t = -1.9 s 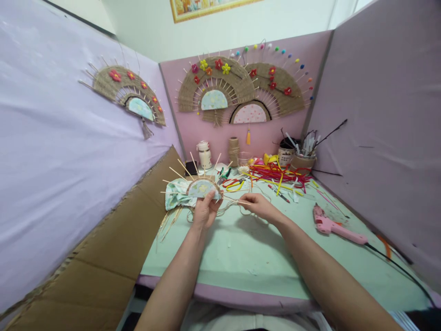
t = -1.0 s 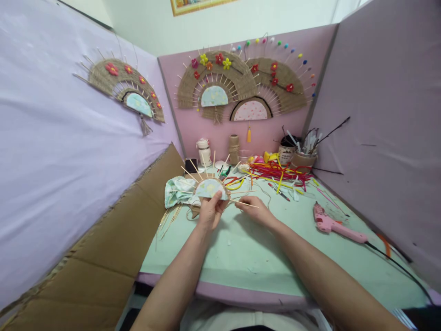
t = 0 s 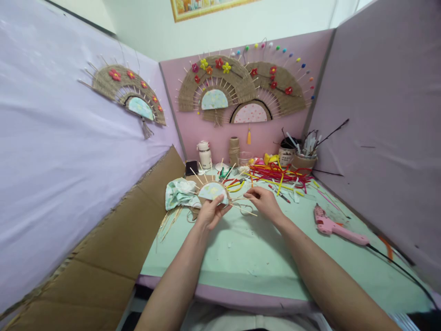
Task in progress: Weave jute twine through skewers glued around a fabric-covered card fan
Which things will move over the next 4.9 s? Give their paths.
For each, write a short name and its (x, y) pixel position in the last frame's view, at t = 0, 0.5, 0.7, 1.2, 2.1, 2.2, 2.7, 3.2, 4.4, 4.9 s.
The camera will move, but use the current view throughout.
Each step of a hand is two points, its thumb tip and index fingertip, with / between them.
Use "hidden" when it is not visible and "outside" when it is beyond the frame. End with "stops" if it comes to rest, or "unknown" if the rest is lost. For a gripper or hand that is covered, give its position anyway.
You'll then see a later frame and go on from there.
fabric-covered card fan with skewers: (213, 190) (205, 189) (214, 190) (227, 198) (212, 189) (210, 189) (219, 191) (229, 201) (228, 204) (216, 197)
left hand: (224, 195)/(221, 191) (217, 191)/(211, 187) (223, 195)/(221, 191) (233, 203)/(236, 202) (222, 193)/(219, 190) (219, 192)/(216, 189) (226, 197)/(225, 195) (237, 213)/(238, 203) (235, 206)/(236, 201) (223, 196)/(224, 194)
right hand: (245, 194)/(246, 196) (249, 189)/(248, 193) (250, 188)/(250, 191) (248, 190)/(247, 193) (250, 188)/(250, 188) (252, 187)/(252, 186) (257, 182)/(257, 185) (250, 187)/(250, 190) (249, 189)/(249, 193) (255, 187)/(254, 188)

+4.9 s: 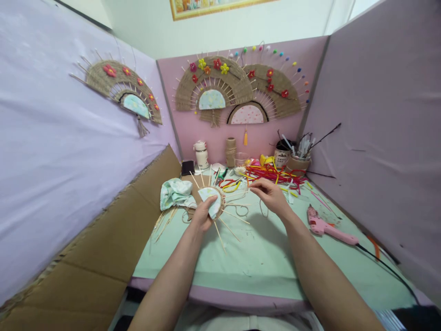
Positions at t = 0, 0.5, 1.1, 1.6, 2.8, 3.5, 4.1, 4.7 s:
fabric-covered card fan with skewers: (212, 198) (225, 210) (229, 221) (229, 223) (229, 231) (236, 236) (235, 234) (236, 243)
left hand: (219, 197)/(220, 195) (231, 214)/(234, 211) (233, 214)/(239, 216) (235, 218)/(242, 213) (236, 229)/(245, 226) (241, 232)/(247, 221) (241, 229)/(245, 220) (244, 242)/(251, 231)
right hand: (250, 188)/(250, 189) (248, 189)/(249, 192) (243, 191)/(244, 195) (243, 191)/(243, 195) (241, 194)/(243, 196) (239, 194)/(240, 197) (259, 182)/(259, 184) (250, 189)/(252, 187)

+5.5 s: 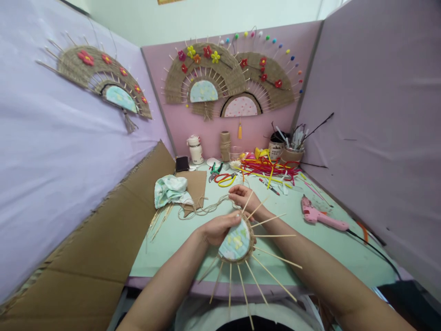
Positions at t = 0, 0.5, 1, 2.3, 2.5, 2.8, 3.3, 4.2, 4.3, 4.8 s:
fabric-covered card fan with skewers: (236, 241) (235, 241) (236, 237) (224, 211) (224, 211) (223, 212) (228, 218) (219, 207) stops
length of jute twine: (223, 199) (230, 194) (235, 191) (239, 189) (239, 189) (240, 189) (244, 189) (235, 199) stops
left hand: (241, 217)/(251, 220) (244, 221)/(248, 222) (242, 216)/(244, 216) (221, 193)/(217, 188) (219, 193)/(217, 188) (219, 193)/(217, 188) (230, 200)/(228, 195) (212, 189)/(208, 188) (213, 189)/(209, 189) (222, 195)/(219, 190)
right hand: (228, 195)/(230, 192) (242, 183)/(240, 186) (260, 169)/(256, 174) (246, 184)/(249, 187) (247, 183)/(251, 187) (249, 180)/(254, 185) (262, 173)/(265, 180) (235, 207)/(243, 209) (235, 207)/(243, 210) (239, 204)/(244, 207)

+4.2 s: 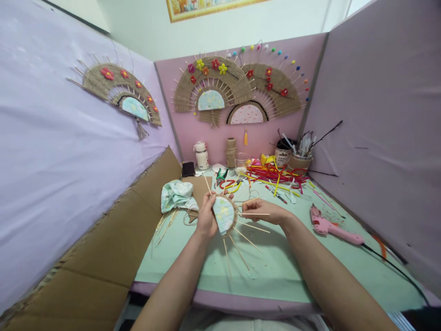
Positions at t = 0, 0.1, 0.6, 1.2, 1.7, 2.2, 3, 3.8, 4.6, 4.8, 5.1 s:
fabric-covered card fan with skewers: (225, 213) (225, 214) (224, 216) (224, 216) (223, 215) (219, 212) (216, 209) (210, 204) (206, 199) stops
length of jute twine: (240, 206) (240, 205) (242, 204) (244, 203) (247, 197) (237, 205) (244, 202) (228, 210) stops
left hand: (218, 195)/(214, 194) (219, 195)/(215, 195) (227, 202)/(225, 196) (228, 203)/(224, 198) (227, 202)/(223, 197) (219, 197)/(214, 192) (215, 195)/(210, 187) (205, 193)/(206, 189) (212, 196)/(213, 187) stops
right hand: (241, 214)/(249, 217) (241, 214)/(249, 218) (245, 211)/(250, 215) (249, 202)/(255, 204) (259, 182)/(259, 187) (237, 211)/(241, 215) (256, 185)/(254, 187) (227, 218)/(221, 218) (230, 208)/(222, 202) (232, 205)/(224, 200) (230, 210)/(222, 207)

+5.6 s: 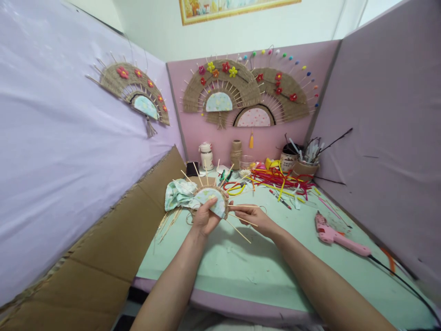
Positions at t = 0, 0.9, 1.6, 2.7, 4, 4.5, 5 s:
fabric-covered card fan with skewers: (212, 200) (204, 196) (214, 199) (200, 193) (224, 196) (208, 190) (226, 197)
length of jute twine: (233, 209) (240, 212) (233, 213) (230, 212) (248, 197) (245, 208) (251, 201)
left hand: (218, 198)/(220, 192) (211, 194)/(210, 187) (214, 193)/(220, 189) (201, 188)/(202, 185) (231, 197)/(232, 193) (216, 190)/(214, 187) (232, 200)/(233, 195)
right hand: (234, 213)/(226, 210) (247, 201)/(250, 207) (232, 223)/(235, 226) (238, 213)/(240, 219) (250, 193)/(249, 197) (251, 196)/(253, 199) (255, 190)/(255, 195)

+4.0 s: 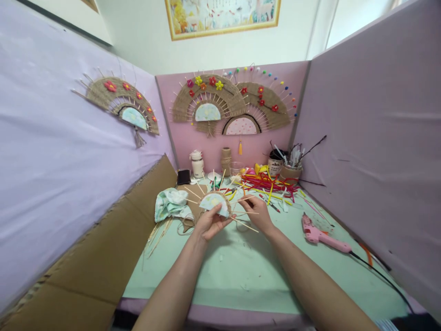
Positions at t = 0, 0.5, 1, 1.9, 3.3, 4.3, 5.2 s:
fabric-covered card fan with skewers: (215, 204) (199, 198) (216, 205) (219, 208) (226, 214) (219, 210) (227, 221)
length of jute twine: (238, 204) (235, 215) (241, 208) (241, 208) (243, 209) (239, 205) (242, 206)
left hand: (222, 205)/(222, 201) (207, 198)/(204, 196) (223, 207)/(224, 203) (227, 211)/(230, 207) (232, 219)/(236, 211) (224, 214)/(229, 206) (230, 226)/(240, 216)

